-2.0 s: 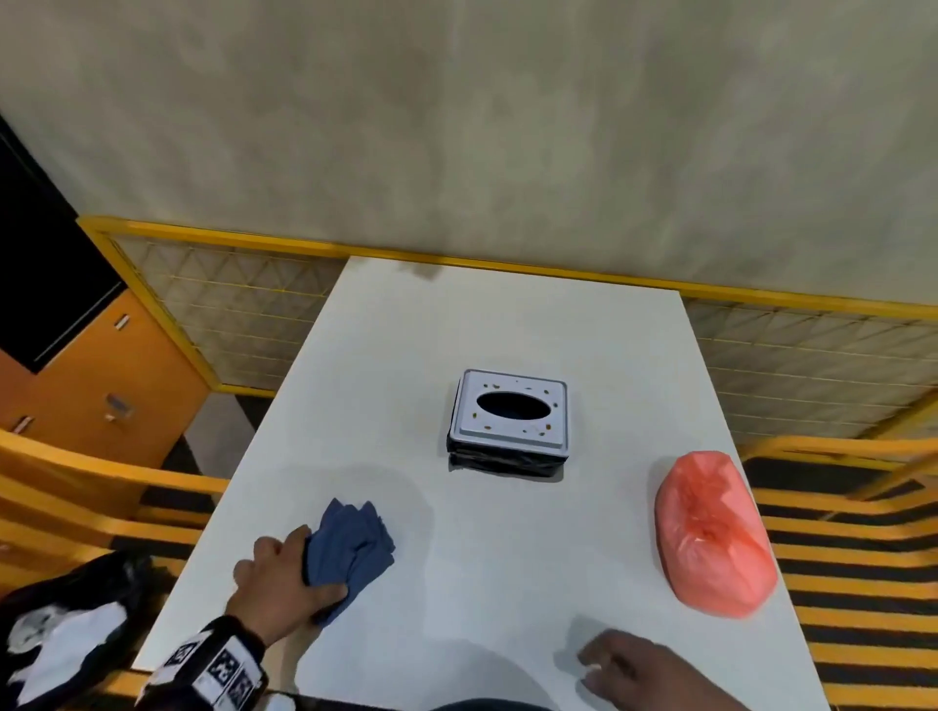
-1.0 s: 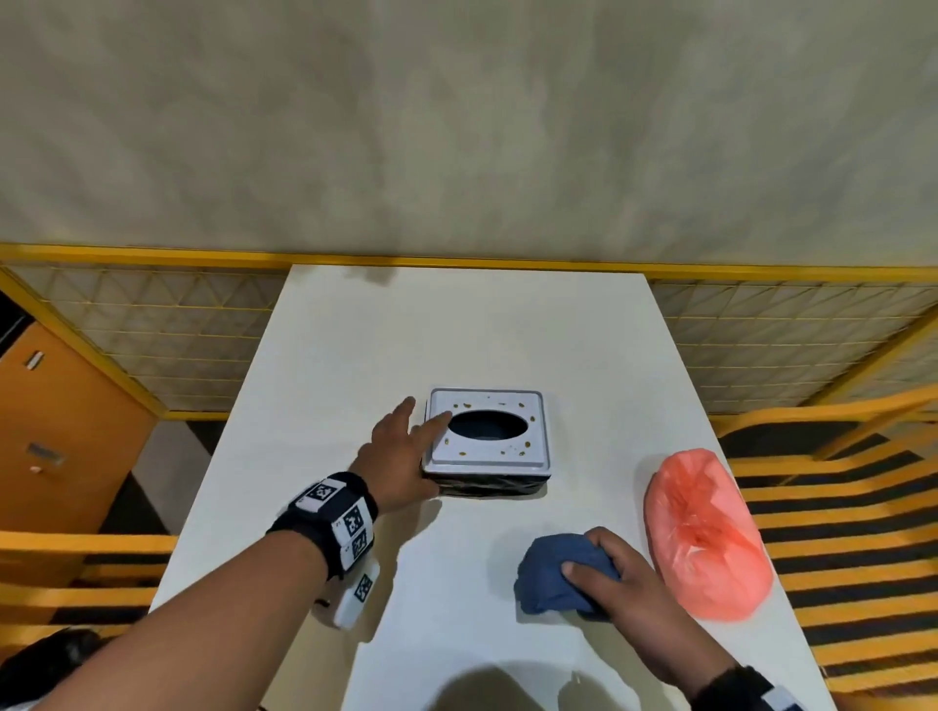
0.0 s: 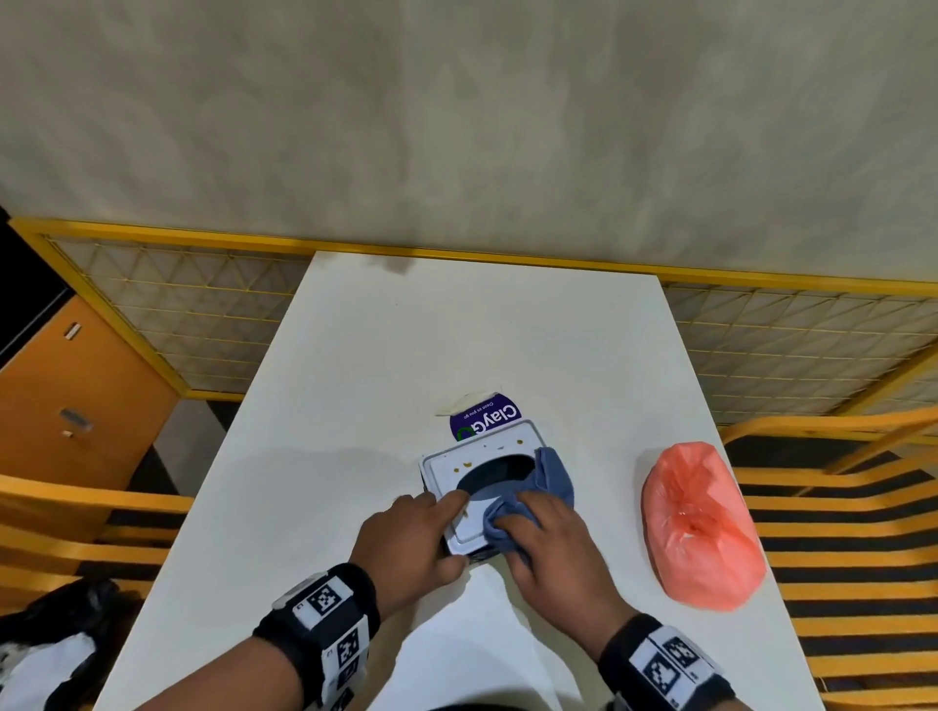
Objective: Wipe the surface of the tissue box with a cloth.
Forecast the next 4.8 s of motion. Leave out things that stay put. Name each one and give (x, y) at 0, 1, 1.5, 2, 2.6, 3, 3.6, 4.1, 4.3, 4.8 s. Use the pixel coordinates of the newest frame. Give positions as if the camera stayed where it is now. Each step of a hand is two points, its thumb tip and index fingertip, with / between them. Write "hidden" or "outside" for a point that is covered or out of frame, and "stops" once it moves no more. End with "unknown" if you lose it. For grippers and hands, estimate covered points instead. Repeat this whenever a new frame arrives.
blue cloth: (531, 498) (530, 497) (484, 522) (535, 463) (524, 587) (519, 504) (516, 513) (521, 480) (545, 469) (527, 521)
black tissue box base: (488, 507) (493, 502) (505, 491) (492, 497) (485, 509) (476, 506) (474, 501) (472, 500) (476, 503) (475, 509)
left hand: (462, 558)/(464, 494) (474, 555)/(467, 492) (466, 548)/(476, 495) (486, 553)/(468, 502) (462, 538)/(463, 480) (503, 569)/(490, 501) (500, 572)/(489, 510) (513, 576)/(486, 509) (502, 578)/(486, 515) (483, 562)/(442, 457)
right hand: (511, 550)/(500, 532) (518, 515)/(517, 500) (469, 558)/(464, 536) (538, 478)/(536, 465) (522, 585)/(519, 575) (508, 514)/(503, 506) (513, 528)/(503, 517) (515, 495)/(514, 481) (544, 466)/(540, 455) (522, 510)/(537, 486)

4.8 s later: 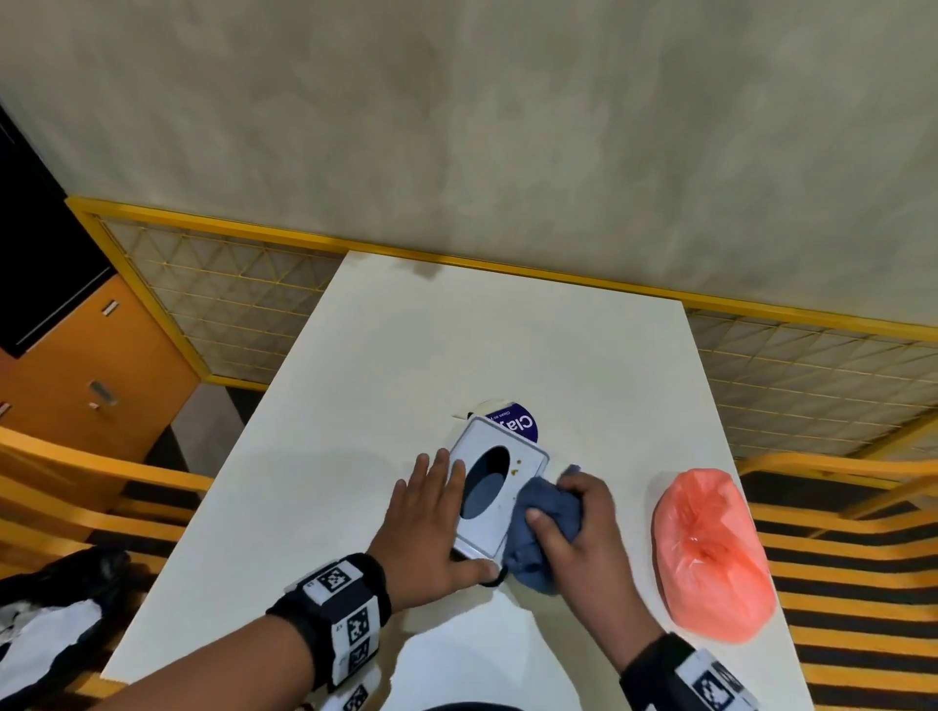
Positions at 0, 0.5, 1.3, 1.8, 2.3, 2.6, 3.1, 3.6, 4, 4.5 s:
blue cloth: (541, 528) (519, 463) (508, 475) (544, 444) (574, 538) (636, 510) (527, 513) (574, 444) (514, 517) (546, 461)
black tissue box base: (488, 513) (486, 509) (489, 507) (491, 504) (461, 503) (556, 509) (533, 535) (530, 528) (538, 521) (521, 533)
white tissue box lid with oval slot: (485, 484) (488, 487) (490, 485) (489, 486) (463, 479) (519, 478) (485, 507) (505, 484) (510, 476) (500, 486)
left hand: (493, 565)/(460, 459) (505, 567)/(463, 469) (504, 575)/(462, 491) (501, 569)/(464, 472) (503, 560)/(478, 503) (528, 550)/(526, 488) (490, 539)/(526, 505) (500, 537)/(518, 496) (483, 542)/(517, 509) (498, 533)/(517, 494)
right hand: (536, 517)/(554, 495) (514, 494)/(507, 474) (509, 508)/(498, 491) (541, 444)/(533, 431) (578, 520)/(573, 504) (632, 495)/(639, 471) (499, 553)/(485, 524) (567, 451)/(559, 436) (517, 573)/(487, 532) (544, 487)/(530, 459)

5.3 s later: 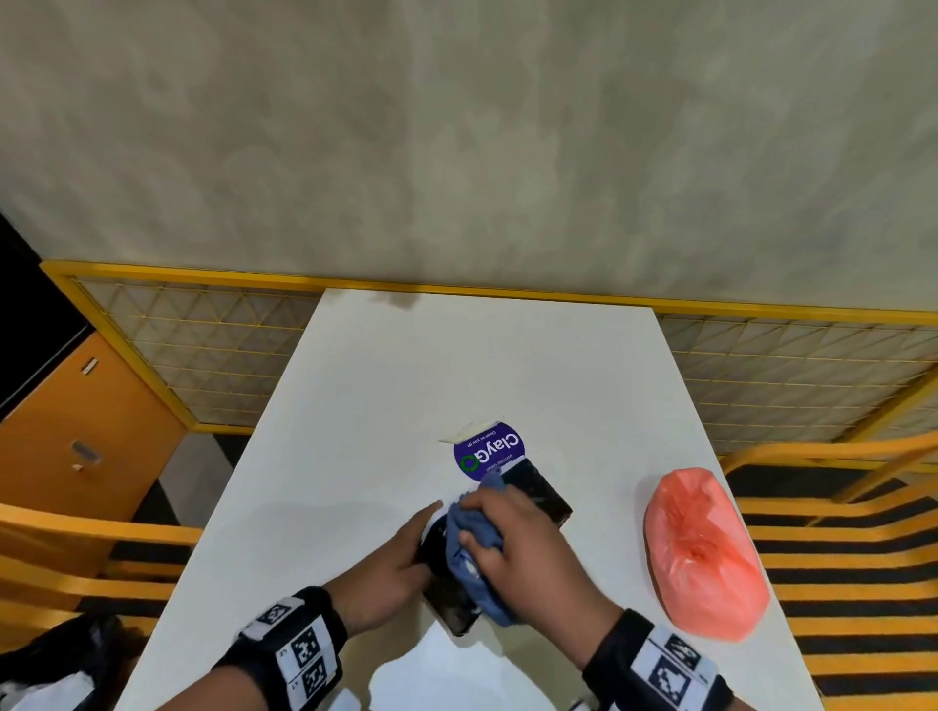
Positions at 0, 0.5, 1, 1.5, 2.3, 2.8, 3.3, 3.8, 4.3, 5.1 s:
blue cloth: (475, 545) (450, 549) (526, 468) (468, 518) (486, 499) (550, 464) (543, 517) (465, 488) (520, 454) (512, 465)
black tissue box base: (495, 545) (508, 514) (482, 541) (506, 515) (491, 535) (495, 533) (451, 532) (525, 513) (478, 528) (475, 529)
white tissue box lid with oval slot: (447, 516) (481, 480) (469, 492) (485, 478) (481, 485) (479, 490) (473, 488) (468, 487) (462, 485) (457, 486)
left hand: (429, 576)/(454, 509) (475, 599)/(462, 542) (484, 618)/(443, 515) (485, 606)/(446, 529) (488, 611)/(454, 533) (494, 612)/(440, 514) (534, 568)/(495, 455) (502, 526)/(490, 508) (491, 587)/(447, 488) (493, 590)/(444, 490)
right hand: (469, 530)/(459, 506) (445, 582)/(432, 552) (526, 483)/(514, 470) (470, 556)/(457, 536) (482, 534)/(475, 515) (546, 466)/(541, 457) (548, 475)/(546, 473) (443, 533)/(439, 495) (512, 490)/(502, 466) (503, 504)/(499, 482)

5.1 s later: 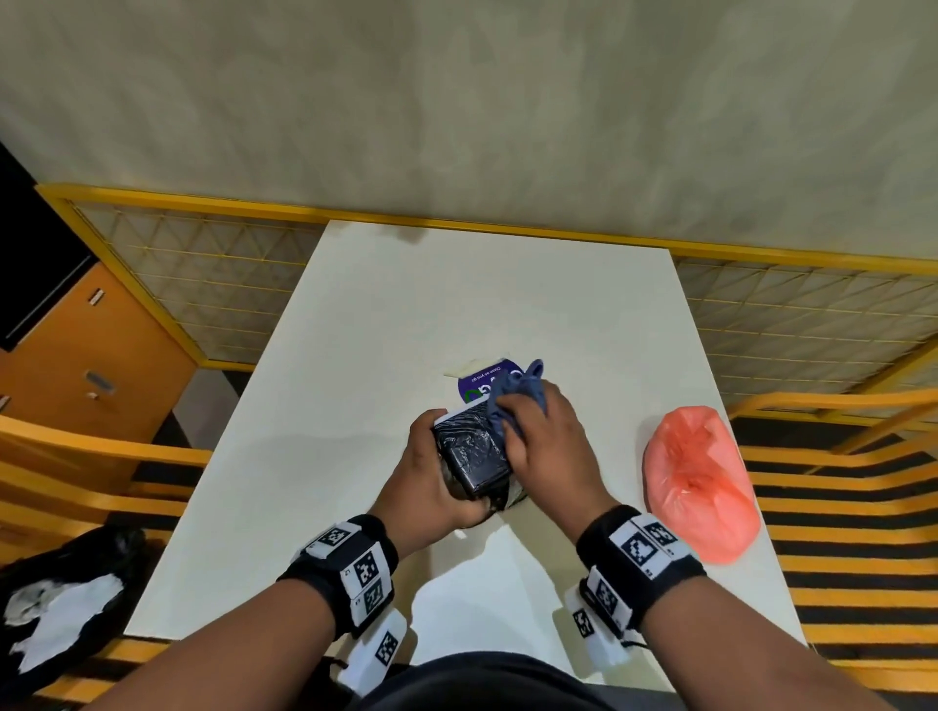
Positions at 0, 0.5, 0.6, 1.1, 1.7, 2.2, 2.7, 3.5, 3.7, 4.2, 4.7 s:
blue cloth: (516, 391) (565, 421) (572, 419) (622, 373) (517, 409) (551, 365) (528, 394) (590, 390) (536, 412) (493, 436) (531, 392)
black tissue box base: (476, 452) (502, 446) (508, 439) (527, 434) (479, 470) (492, 459) (486, 464) (489, 456) (470, 458) (475, 484) (483, 477)
white tissue box lid with oval slot: (460, 410) (480, 397) hidden hidden hidden (480, 418) (469, 423) hidden hidden hidden hidden
left hand: (492, 507)/(447, 413) (511, 479)/(453, 382) (549, 460)/(483, 358) (518, 467)/(477, 356) (482, 522)/(446, 431) (482, 518)/(441, 431) (482, 518)/(445, 429) (446, 456)/(412, 418) (455, 460)/(407, 424) (473, 491)/(443, 453) (470, 492)/(437, 454)
right hand: (506, 428)/(502, 408) (571, 392)/(564, 378) (590, 387)/(585, 375) (648, 340)/(653, 324) (507, 446)/(499, 418) (541, 396)/(535, 367) (531, 433)/(519, 405) (590, 384)/(590, 367) (532, 420)/(528, 396) (492, 464)/(480, 435) (534, 411)/(520, 381)

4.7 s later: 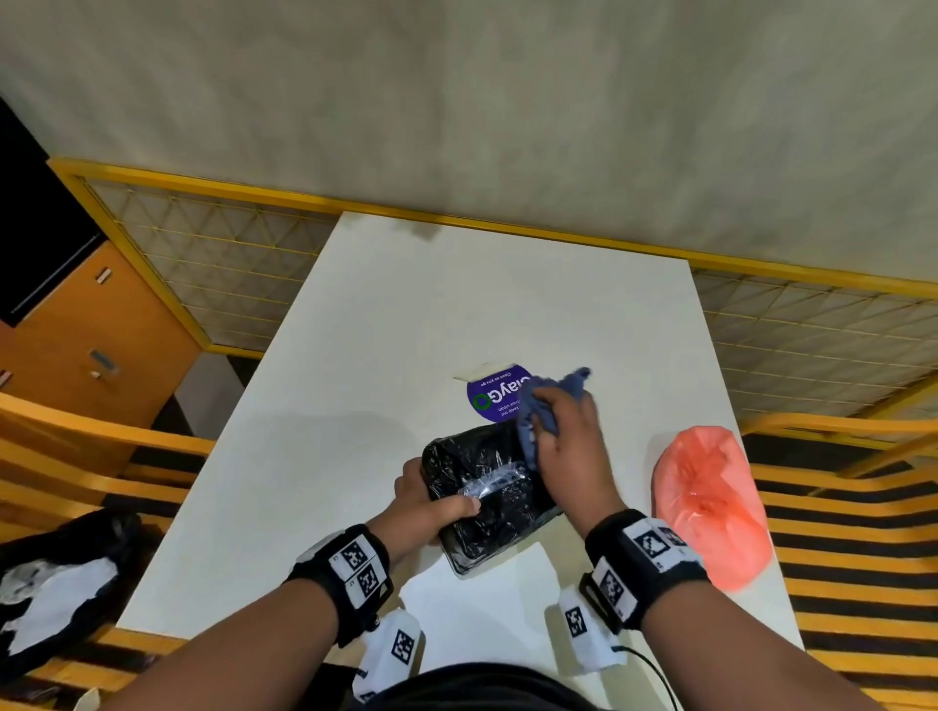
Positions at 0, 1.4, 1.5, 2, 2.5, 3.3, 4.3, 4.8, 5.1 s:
blue cloth: (545, 405) (573, 448) (559, 458) (448, 587) (569, 454) (501, 430) (489, 517) (612, 474) (572, 566)
black tissue box base: (491, 488) (493, 491) (487, 491) (506, 483) (494, 496) (482, 508) (498, 491) (500, 498) (495, 488)
left hand: (478, 505)/(444, 462) (479, 503)/(442, 460) (478, 502)/(441, 461) (484, 507)/(449, 469) (479, 485)/(447, 464) (468, 491)/(443, 468) (464, 492)/(440, 473) (466, 480)/(438, 462) (460, 458)/(434, 452)
right hand: (547, 425)/(535, 393) (574, 490)/(564, 449) (555, 497)/(546, 458) (463, 623)/(437, 596) (564, 484)/(561, 453) (498, 462)/(480, 434) (489, 565)/(472, 532) (604, 504)/(597, 479) (573, 604)/(558, 571)

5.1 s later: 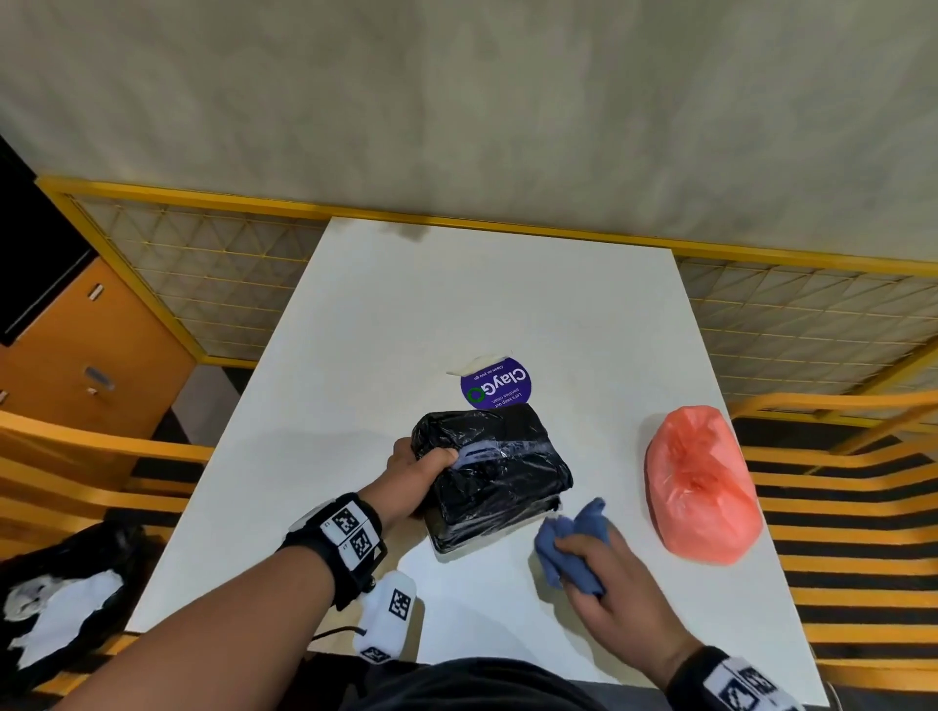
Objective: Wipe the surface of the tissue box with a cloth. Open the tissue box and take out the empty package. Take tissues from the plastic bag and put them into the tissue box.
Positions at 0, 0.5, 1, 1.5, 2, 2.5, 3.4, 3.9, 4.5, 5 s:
blue cloth: (569, 545) (496, 608) (496, 608) (496, 608) (496, 608) (496, 608) (496, 608) (496, 608) (496, 608) hidden
black tissue box base: (491, 475) (487, 473) (508, 455) (508, 456) (505, 479) (507, 469) (507, 449) stops
white tissue box lid with oval slot: hidden hidden (504, 398) (512, 407) (507, 438) (507, 437) (409, 384) (330, 446) (319, 438) (319, 438)
red plastic bag of tissues: (702, 484) (702, 484) (702, 484) (702, 484) (702, 484) (702, 484) (702, 484) (702, 484) (702, 484) (666, 512)
left hand: (455, 447)/(430, 444) (460, 451)/(436, 434) (484, 450)/(441, 388) (467, 473)/(446, 417) (454, 491)/(440, 460) (537, 491)/(534, 435) (442, 428)/(432, 385) (344, 488)/(348, 458) (432, 439)/(431, 425) (671, 497)/(667, 475)
right hand: (571, 580)/(554, 549) (570, 482)/(567, 470) (590, 403)/(562, 432) (573, 445)/(569, 437) (552, 509)/(566, 473) (534, 503)/(541, 450) (541, 501)/(549, 446) (540, 505)/(546, 454) (717, 485)/(735, 462) (698, 526)/(698, 534)

